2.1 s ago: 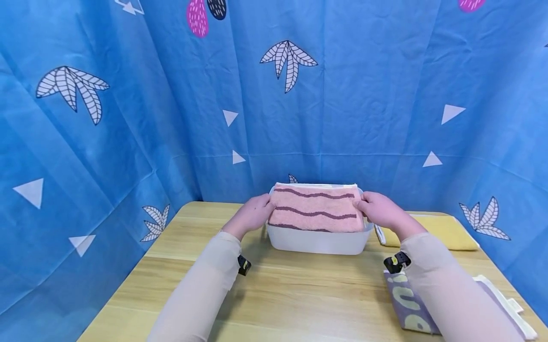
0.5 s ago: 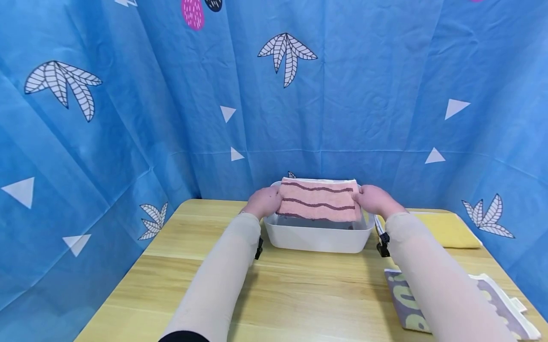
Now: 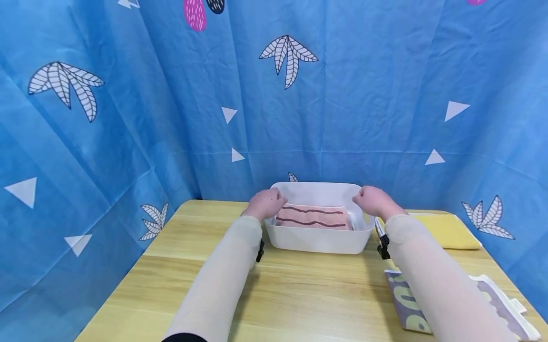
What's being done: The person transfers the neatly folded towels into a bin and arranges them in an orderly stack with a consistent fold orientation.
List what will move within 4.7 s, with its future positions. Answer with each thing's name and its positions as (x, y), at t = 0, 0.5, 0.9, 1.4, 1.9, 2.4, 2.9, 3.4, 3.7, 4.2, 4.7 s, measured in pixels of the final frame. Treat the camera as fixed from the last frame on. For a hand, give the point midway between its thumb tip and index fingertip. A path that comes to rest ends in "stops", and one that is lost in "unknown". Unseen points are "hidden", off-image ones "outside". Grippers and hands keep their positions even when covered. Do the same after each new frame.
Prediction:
left hand: (280, 202) (280, 204) (276, 201) (263, 199) stops
right hand: (356, 202) (356, 202) (355, 202) (354, 203) (363, 208) (381, 229) (406, 259) (414, 285) (414, 292) (413, 298) (405, 294)

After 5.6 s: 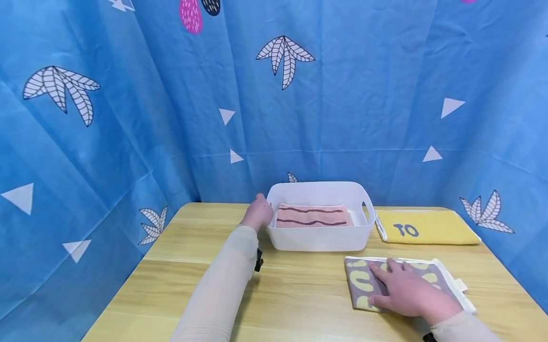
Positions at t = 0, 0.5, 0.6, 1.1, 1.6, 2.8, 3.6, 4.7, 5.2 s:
gray towel with yellow letters: (405, 285) (379, 285) (374, 285) (356, 288) (339, 287) (330, 287) stops
left hand: (260, 201) (260, 201) (260, 201) (260, 202) (261, 202) (264, 203) (272, 246) (278, 287) (278, 289)
right hand: (365, 283) (342, 285) (338, 285) (321, 288) (303, 288) (320, 277) (364, 263) (370, 284) (368, 286)

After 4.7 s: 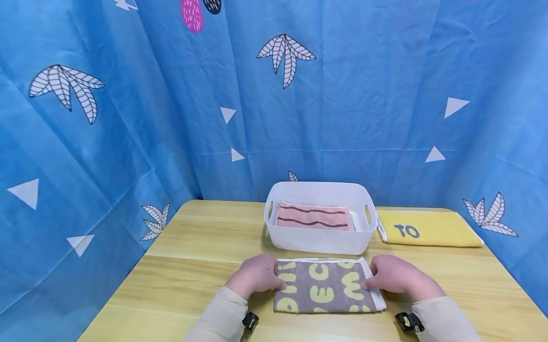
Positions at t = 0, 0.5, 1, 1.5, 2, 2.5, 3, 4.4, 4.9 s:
gray towel with yellow letters: (326, 285) (326, 285) (325, 285) (324, 285) (322, 284) (321, 278) (322, 269) (320, 220) (317, 203)
left hand: (276, 285) (276, 287) (275, 285) (274, 283) (273, 279) (269, 271) (267, 265) (273, 215) (270, 199)
right hand: (367, 284) (365, 287) (364, 287) (365, 287) (365, 287) (365, 280) (363, 270) (359, 220) (354, 204)

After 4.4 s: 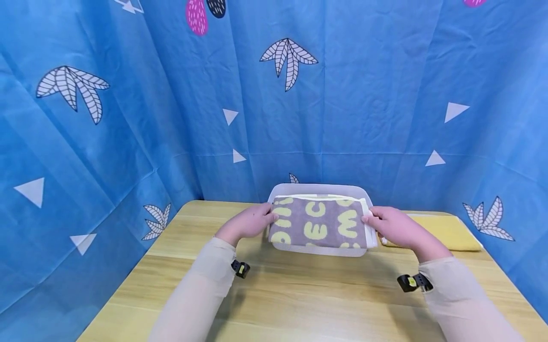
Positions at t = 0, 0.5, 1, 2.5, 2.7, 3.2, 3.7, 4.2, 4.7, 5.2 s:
gray towel with yellow letters: (320, 221) (318, 205) (316, 202) (315, 218) stops
left hand: (274, 216) (271, 201) (272, 197) (273, 198) (272, 196) (267, 198) (267, 204) stops
right hand: (360, 222) (355, 206) (350, 200) (354, 203) (353, 203) (353, 203) (353, 203) (354, 203) (363, 201) (383, 207)

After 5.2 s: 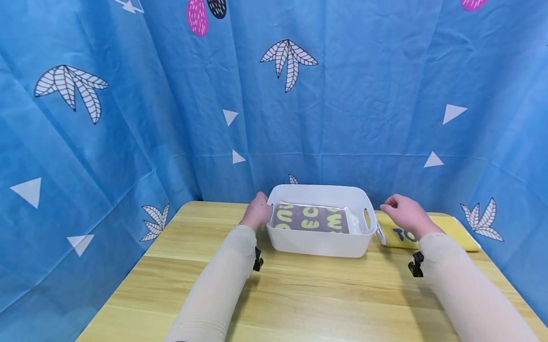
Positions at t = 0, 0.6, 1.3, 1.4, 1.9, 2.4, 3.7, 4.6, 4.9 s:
yellow towel marked TO: (429, 233) (429, 233) (426, 232) (425, 232) (425, 232) (426, 234) hidden (428, 273) (423, 279)
right hand: (381, 207) (400, 219) (396, 225) (397, 224) (395, 227) (395, 230) unknown

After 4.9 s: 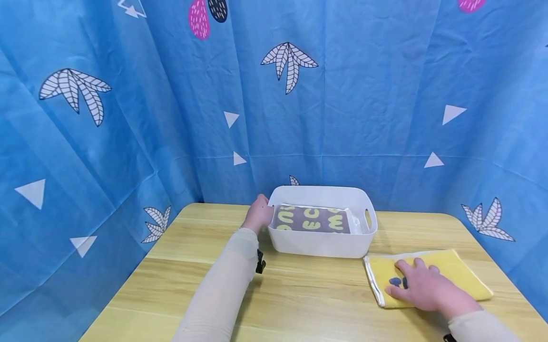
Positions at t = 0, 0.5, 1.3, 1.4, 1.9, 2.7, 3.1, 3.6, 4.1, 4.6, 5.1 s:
yellow towel marked TO: (426, 279) (411, 285) (366, 287) (363, 286) (342, 285) (323, 282) stops
left hand: (267, 207) (267, 207) (266, 207) (266, 207) (266, 207) (266, 206) (267, 203) (267, 213) (269, 234) (273, 255) (276, 277)
right hand: (387, 278) (375, 286) (334, 289) (331, 289) (312, 286) (294, 282) (297, 279) (318, 275) (355, 271) (367, 270) (366, 282)

